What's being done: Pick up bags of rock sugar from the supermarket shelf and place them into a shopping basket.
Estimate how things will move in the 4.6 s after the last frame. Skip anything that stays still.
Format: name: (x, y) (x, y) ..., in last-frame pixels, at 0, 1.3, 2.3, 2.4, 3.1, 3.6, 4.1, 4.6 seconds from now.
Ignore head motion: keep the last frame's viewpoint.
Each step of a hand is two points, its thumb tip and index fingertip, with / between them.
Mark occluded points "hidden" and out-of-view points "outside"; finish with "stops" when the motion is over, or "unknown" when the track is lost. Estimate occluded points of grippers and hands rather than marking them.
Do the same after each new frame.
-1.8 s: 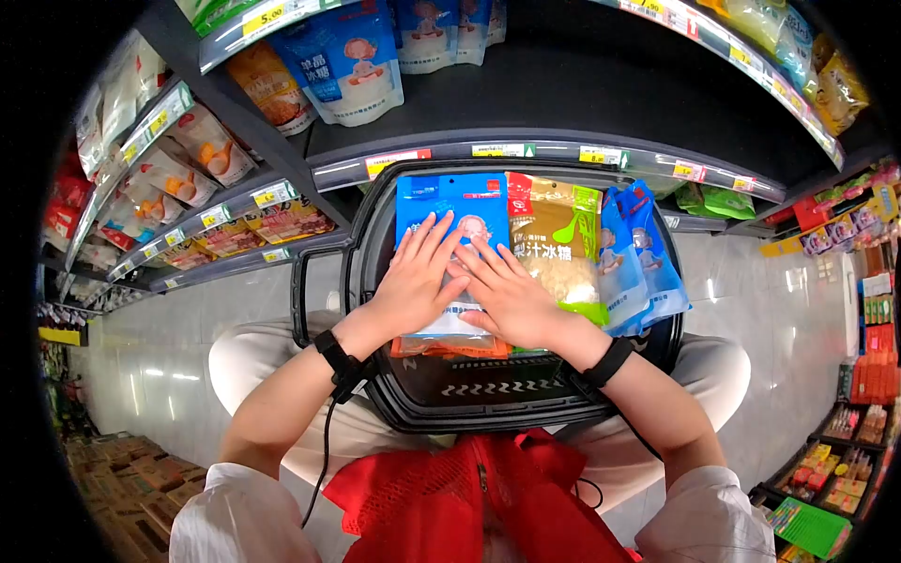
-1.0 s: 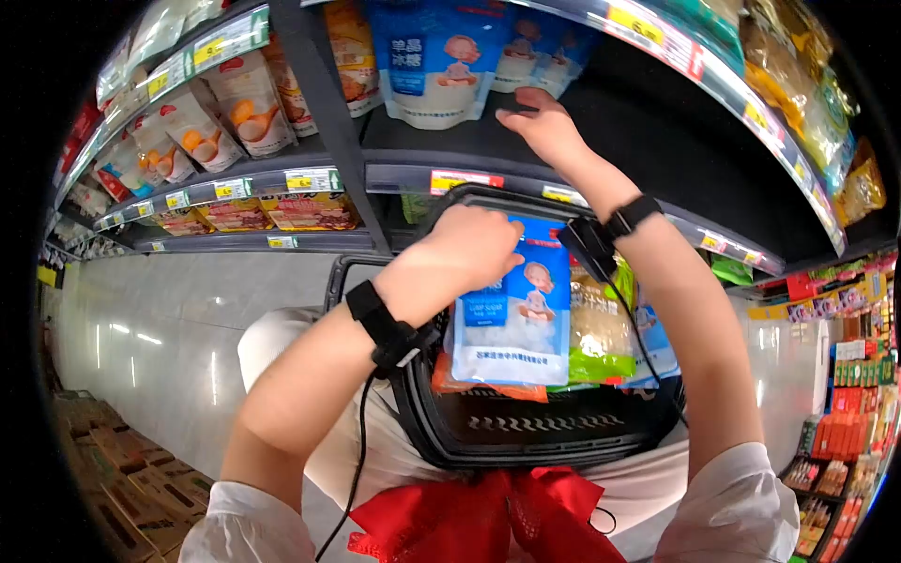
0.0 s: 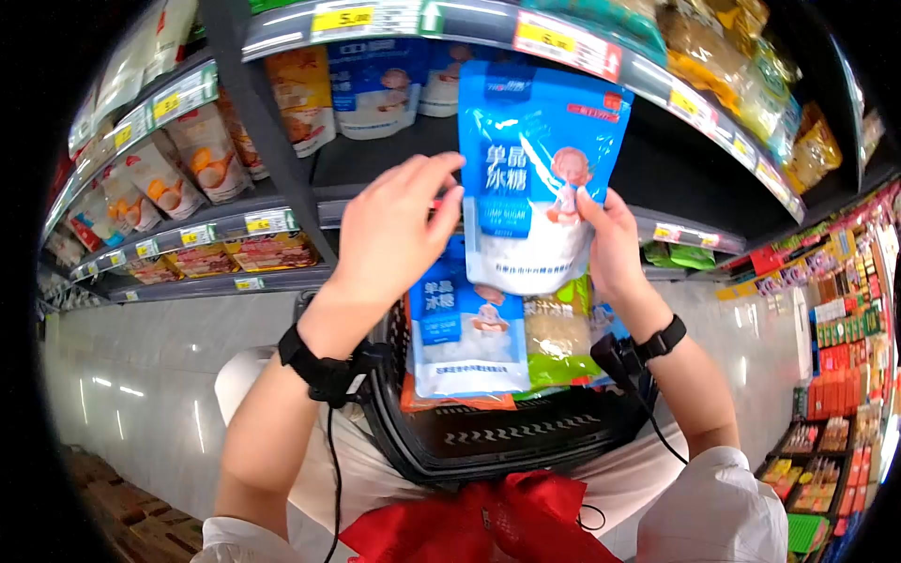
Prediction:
light blue rock sugar bag: (538, 176) (554, 313) (548, 308) (551, 309) (555, 303) (573, 295) (553, 325) (557, 331)
left hand: (454, 193)/(462, 163) (546, 304)/(544, 312) (545, 306)/(533, 311) (547, 304)/(535, 309) (555, 338)/(552, 319) (546, 356)/(543, 312) (545, 311)/(544, 323) (546, 329)/(539, 322)
right hand: (579, 189)/(567, 184) (588, 301)/(565, 296) (586, 309)/(560, 303) (590, 305)/(561, 304) (595, 334)/(567, 304) (604, 325)/(583, 299) (590, 315)/(569, 311) (591, 305)/(565, 302)

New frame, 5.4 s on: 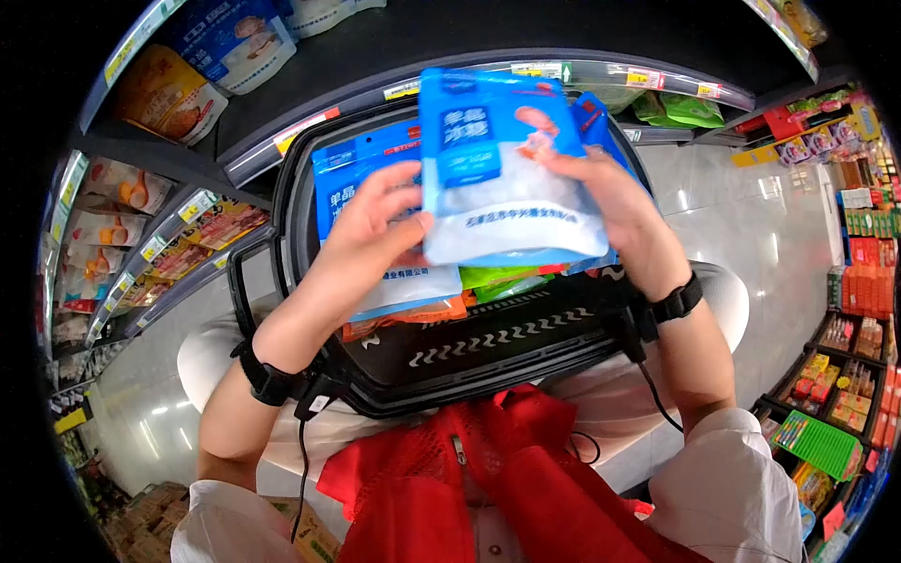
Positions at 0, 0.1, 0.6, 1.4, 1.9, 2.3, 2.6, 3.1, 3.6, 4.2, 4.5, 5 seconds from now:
light blue rock sugar bag: (507, 169) (525, 162) (507, 190) stops
dark blue rock sugar bag: (237, 45) (237, 45) (237, 45) (237, 45) (237, 45) (237, 45) (237, 45) (236, 49) (296, 75) (429, 167) (418, 167) (435, 179)
left hand: (432, 216)/(431, 174) (419, 207)/(406, 151) (409, 272)/(408, 186) (410, 244)/(399, 172) (403, 235)/(387, 175) (349, 172)/(341, 134) (321, 173)/(311, 138) (276, 177)/(262, 162) (264, 135)/(215, 90) (398, 168)/(419, 162) (387, 152)/(411, 166) (425, 202)/(431, 195)
right hand: (541, 154)/(524, 142) (554, 147)/(542, 136) (516, 180)/(534, 136) (470, 219)/(469, 159) unknown

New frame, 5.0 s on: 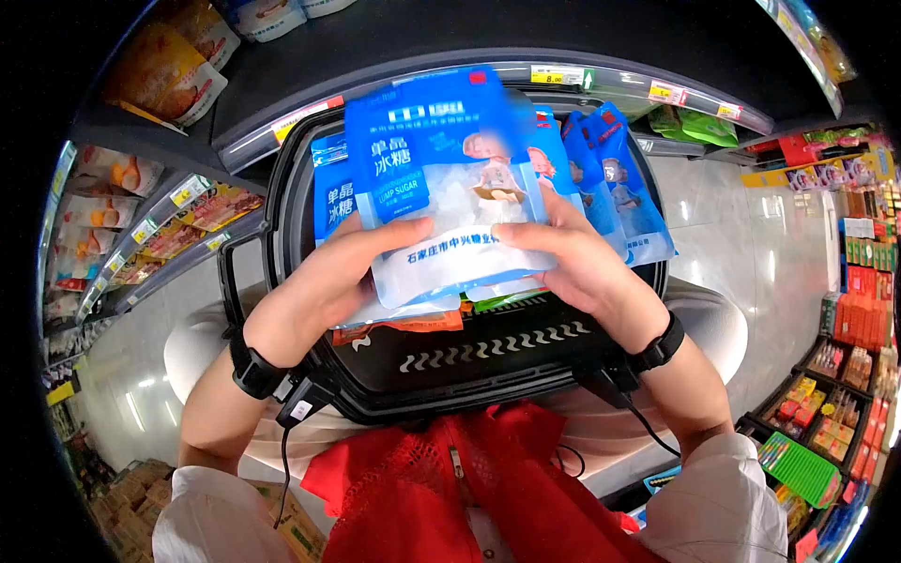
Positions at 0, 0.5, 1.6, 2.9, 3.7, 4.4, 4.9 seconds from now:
dark blue rock sugar bag: (443, 190) (436, 126) (448, 156) (451, 181) (508, 427) (469, 339) (448, 340)
left hand: (432, 218)/(437, 204) (423, 229)/(428, 181) (439, 212)/(445, 186) (426, 223)/(402, 174) (410, 399)/(429, 351) (379, 370)/(407, 359) (384, 364)/(400, 352)
right hand: (500, 226)/(487, 180) (503, 243)/(510, 172) (492, 220)/(495, 174) (494, 226)/(466, 187) (574, 491)/(580, 493) (496, 359)/(475, 335) (459, 358)/(433, 337)

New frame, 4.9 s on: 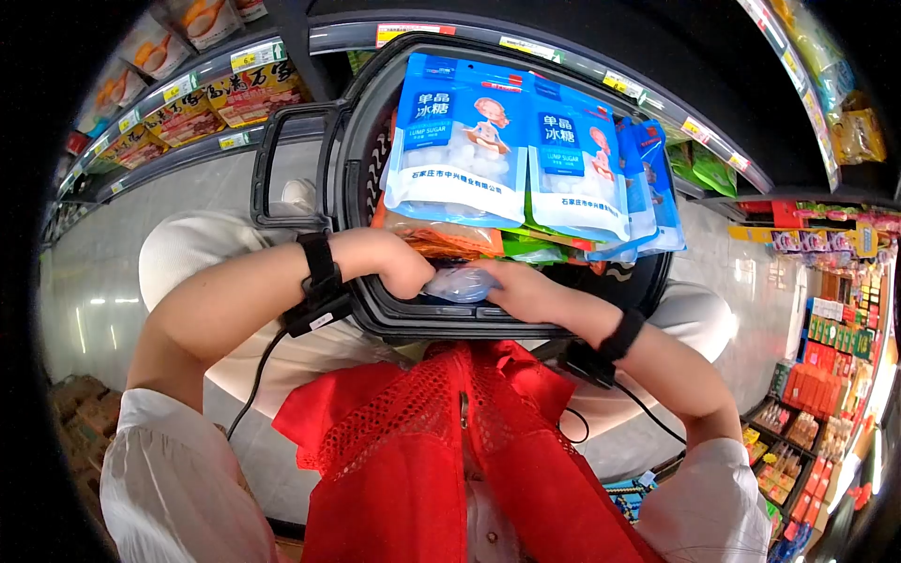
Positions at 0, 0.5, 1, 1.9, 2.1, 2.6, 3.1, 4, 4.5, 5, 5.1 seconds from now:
dark blue rock sugar bag: (462, 283) (438, 270) (448, 271) stops
light blue rock sugar bag: outside outside outside outside outside outside outside (548, 54) (576, 113) (511, 100) (506, 108)
left hand: (406, 282)/(418, 279) (413, 293)/(411, 292) (410, 284)/(397, 284) (455, 227)/(475, 224) (468, 113)/(489, 110) outside outside (702, 143)/(712, 140) (625, 82)/(606, 23) (530, 133)/(525, 126) (528, 142)/(523, 130)
right hand: (488, 290)/(466, 265) (433, 287)/(424, 275) (433, 289)/(440, 272) (463, 267)/(449, 269) (615, 93)/(552, 106) (676, 104)/(649, 95) (692, 104)/(661, 98) (664, 166)/(684, 134) (672, 120)/(631, 122) (566, 136)/(560, 107) (562, 147)/(558, 111)

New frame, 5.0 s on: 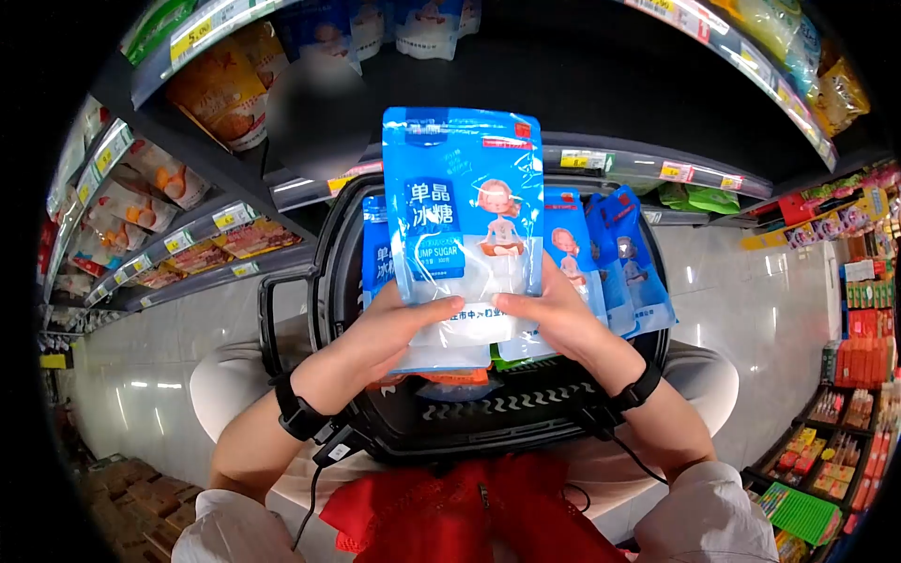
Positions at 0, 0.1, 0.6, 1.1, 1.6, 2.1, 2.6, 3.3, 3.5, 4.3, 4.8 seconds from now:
light blue rock sugar bag: (465, 225) (462, 234) (470, 242) (470, 244) (496, 245) (496, 249) (493, 247) (490, 259) (483, 265) (496, 232) (481, 266)
left hand: (463, 299)/(466, 277) (463, 308)/(465, 282) (480, 308)/(476, 290) (477, 302)/(475, 287) (481, 304)/(483, 290) (482, 306)/(485, 292) (485, 306)/(485, 293) (465, 266)/(483, 276) (462, 268)/(481, 274) (482, 325)/(486, 285) (481, 312)/(481, 294)
right hand: (499, 289)/(500, 240) (497, 302)/(497, 246) (508, 320)/(514, 264) (505, 317)/(510, 266) (796, 554)/(810, 550) unknown

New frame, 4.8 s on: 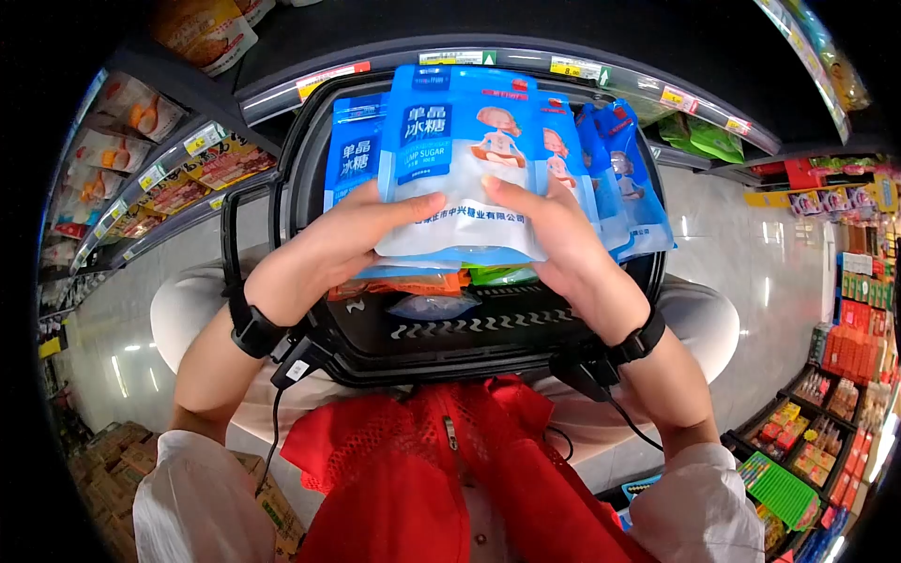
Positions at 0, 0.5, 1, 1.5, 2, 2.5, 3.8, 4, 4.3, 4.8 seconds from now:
light blue rock sugar bag: (458, 166) (466, 192) (516, 241) (560, 406) (536, 314) (515, 297) (490, 302) (487, 304) (497, 297) (507, 296)
left hand: (445, 195)/(451, 184) (430, 168)/(436, 157) (503, 232)/(510, 211) (548, 376)/(560, 365) (490, 296)/(502, 331) (460, 308)/(467, 325) (392, 316)/(388, 298) (395, 312)/(386, 298) (398, 307)/(387, 296) (399, 306)/(393, 292)
right hand: (492, 177)/(484, 162) (498, 235)/(518, 164) (548, 338)/(532, 313) (602, 454)/(588, 426) (566, 309)/(544, 292) (539, 308)/(524, 278) (513, 306)/(516, 299) (513, 308)/(502, 298) (522, 309)/(514, 304) (540, 294)/(542, 290)

